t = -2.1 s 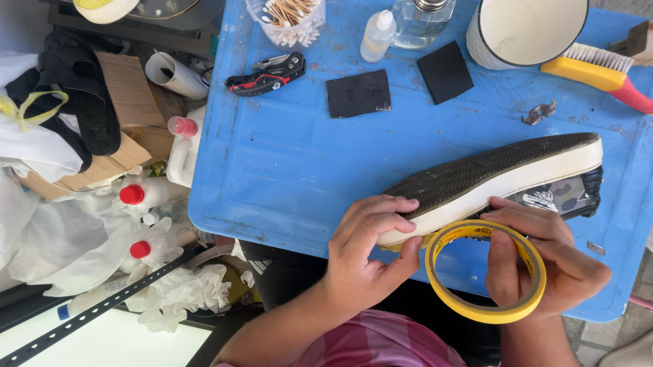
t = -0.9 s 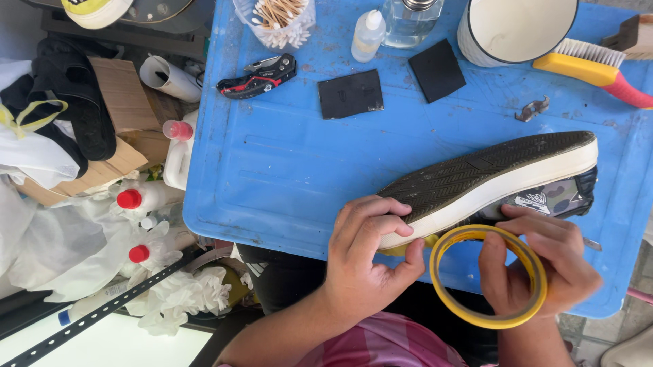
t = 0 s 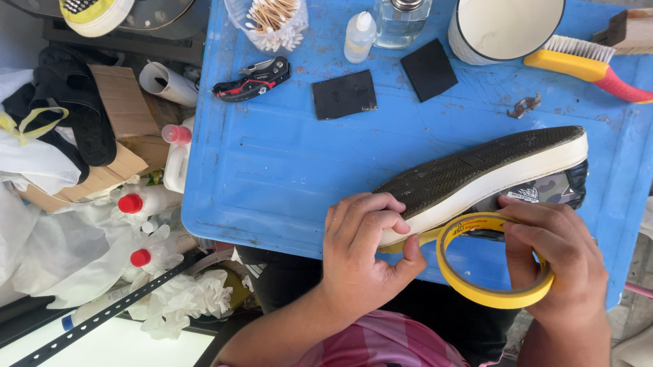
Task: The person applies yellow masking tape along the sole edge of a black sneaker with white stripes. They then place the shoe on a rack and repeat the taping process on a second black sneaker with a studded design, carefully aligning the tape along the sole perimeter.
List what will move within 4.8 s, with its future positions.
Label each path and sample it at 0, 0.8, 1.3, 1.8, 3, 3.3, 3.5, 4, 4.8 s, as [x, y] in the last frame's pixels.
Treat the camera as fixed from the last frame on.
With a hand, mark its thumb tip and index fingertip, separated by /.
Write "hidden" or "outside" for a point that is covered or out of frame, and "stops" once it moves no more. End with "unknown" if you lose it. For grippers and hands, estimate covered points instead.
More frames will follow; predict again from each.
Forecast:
yellow masking tape roll: [495, 260] [485, 262] [490, 265] [510, 255] [504, 244] [506, 244] [503, 248] [518, 249] [526, 243]
left hand: [412, 237]/[399, 225] [423, 235]/[402, 225] [420, 235]/[405, 229] [421, 237]/[404, 232] [428, 230]/[415, 227] [434, 228]/[425, 205] [437, 225]/[432, 192] [436, 226]/[432, 195] [441, 231]/[437, 199]
right hand: [502, 218]/[526, 222] [467, 220]/[517, 211] [482, 220]/[516, 225] [514, 213]/[539, 219] [505, 209]/[542, 200] [479, 211]/[549, 198] [470, 218]/[552, 211] [512, 207]/[561, 216] [528, 210]/[558, 209]

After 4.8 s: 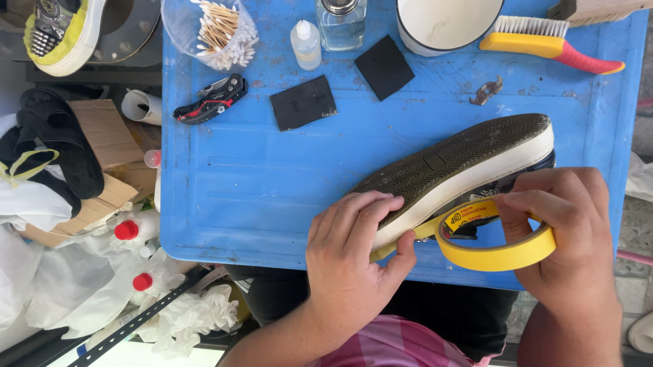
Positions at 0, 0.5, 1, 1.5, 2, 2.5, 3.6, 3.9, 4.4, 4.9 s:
black sneaker with white sole edge: [447, 182] [446, 186] [448, 189] [447, 188] [445, 186] [446, 191] [446, 195] [446, 192] [442, 192] [446, 195]
yellow masking tape roll: [495, 234] [489, 230] [489, 227] [490, 224] [491, 221] [494, 251] [502, 255] [502, 253] [491, 255] [526, 248]
left hand: [406, 233]/[394, 202] [406, 239]/[400, 200] [408, 246]/[404, 194] [409, 250]/[405, 191] [414, 232]/[404, 191] [424, 228]/[411, 201] [438, 242]/[412, 209] [436, 238]/[413, 209] [434, 232]/[413, 208] [434, 235]/[416, 217]
right hand: [496, 199]/[521, 198] [497, 202]/[512, 190] [498, 200]/[510, 187] [501, 192]/[517, 187] [498, 191]/[521, 187] [472, 212]/[550, 194] [496, 216]/[550, 226] [498, 213]/[549, 229] [498, 216]/[532, 230] [541, 214]/[571, 227]

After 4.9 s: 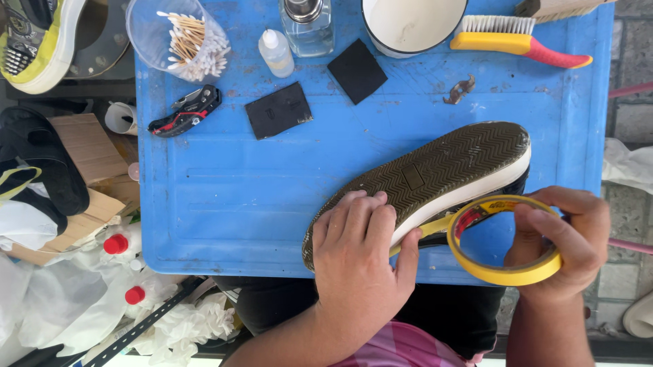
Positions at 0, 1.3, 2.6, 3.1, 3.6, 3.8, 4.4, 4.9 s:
yellow masking tape roll: [504, 241] [495, 242] [488, 241] [490, 242] [485, 250] [499, 253] [517, 246] [507, 243]
left hand: [411, 233]/[392, 215] [419, 231]/[412, 192] [405, 236]/[404, 186] [414, 231]/[403, 183] [430, 218]/[409, 188] [432, 222]/[413, 189] [432, 225]/[410, 192] [432, 218]/[411, 193]
right hand: [518, 206]/[545, 218] [510, 204]/[537, 202] [504, 209]/[532, 208] [476, 209]/[535, 207] [493, 211]/[526, 216] [511, 216]/[545, 224] [533, 209]/[566, 217] [528, 208]/[559, 216]

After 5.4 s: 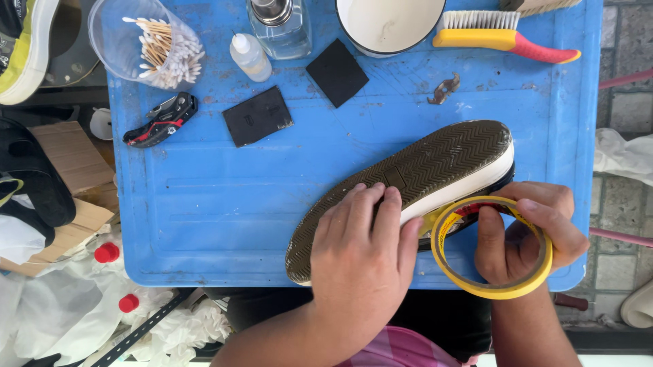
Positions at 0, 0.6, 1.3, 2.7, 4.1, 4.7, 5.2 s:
yellow masking tape roll: [492, 247] [487, 246] [495, 245] [512, 241] [514, 232] [511, 231] [534, 217]
left hand: [414, 222]/[394, 189] [406, 220]/[395, 188] [429, 213]/[417, 168] [430, 207]/[413, 170] [389, 242]/[373, 189] [456, 202]/[450, 154] [456, 199]/[449, 155]
right hand: [488, 203]/[531, 206] [488, 202]/[530, 209] [506, 204]/[540, 215] [534, 203]/[563, 217] [500, 190]/[560, 193] [496, 190]/[566, 192] [531, 178]/[585, 183]

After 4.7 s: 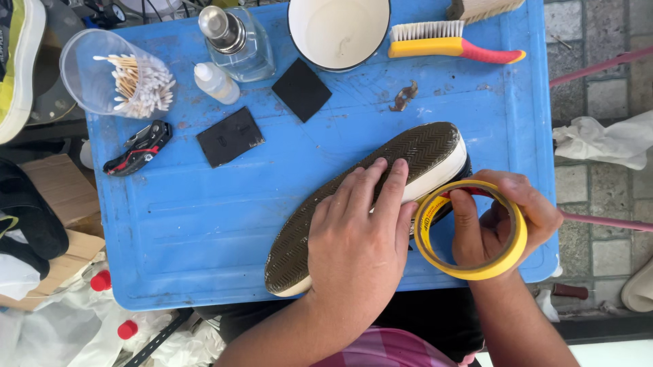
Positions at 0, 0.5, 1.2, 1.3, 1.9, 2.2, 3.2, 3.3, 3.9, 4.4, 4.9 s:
yellow masking tape roll: [470, 229] [493, 214] [502, 202] [503, 201] [506, 193] [508, 182] [511, 187] [512, 187] [512, 189] [512, 184] [523, 182]
left hand: [412, 205]/[400, 161] [412, 203]/[400, 162] [411, 201]/[400, 161] [411, 202]/[400, 161] [409, 202]/[399, 162] [409, 201]/[398, 161] [379, 228]/[374, 176] [372, 231]/[370, 181] [383, 213]/[381, 181] [440, 193]/[425, 137] [439, 190]/[425, 137]
right hand: [455, 191]/[513, 188] [487, 177]/[534, 178] [507, 171]/[546, 171] [508, 166]/[548, 169] [509, 158]/[546, 161] [514, 149]/[549, 152] [510, 153]/[554, 156] [510, 153]/[555, 157] [509, 154]/[551, 160] [495, 152]/[555, 153] [516, 146]/[564, 158]

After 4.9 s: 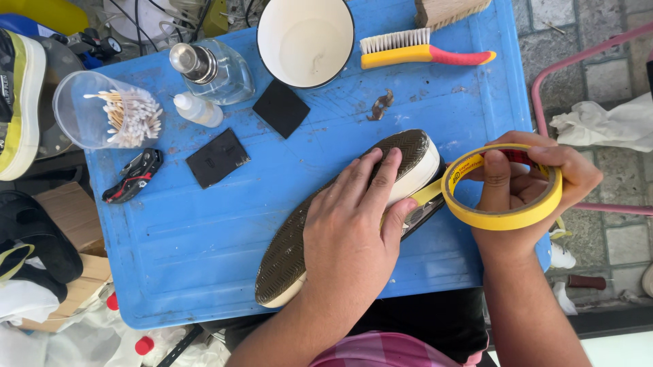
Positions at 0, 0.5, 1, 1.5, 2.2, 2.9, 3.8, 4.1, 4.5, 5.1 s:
black sneaker with white sole edge: [351, 216] [351, 215] [351, 217] [352, 217] [352, 217] [359, 220] [365, 226] [374, 265] [385, 364] outside
yellow masking tape roll: [502, 187] [503, 173] [499, 163] [496, 161] [494, 155] [497, 152] [485, 154] [499, 201] [491, 285] [470, 312]
left hand: [413, 202]/[393, 151] [412, 201]/[393, 152] [413, 203]/[396, 154] [411, 206]/[395, 157] [413, 204]/[396, 158] [431, 177]/[402, 158] [446, 201]/[414, 125] [458, 263]/[431, 166] outside/[416, 274] outside/[400, 315]
right hand: [492, 150]/[541, 160] [494, 139]/[541, 146] [487, 131]/[533, 131] [482, 130]/[526, 130] [480, 130]/[520, 125] [481, 134]/[525, 120] [466, 147]/[491, 117] [464, 185]/[478, 148] [465, 249]/[463, 233] [447, 274]/[444, 258]

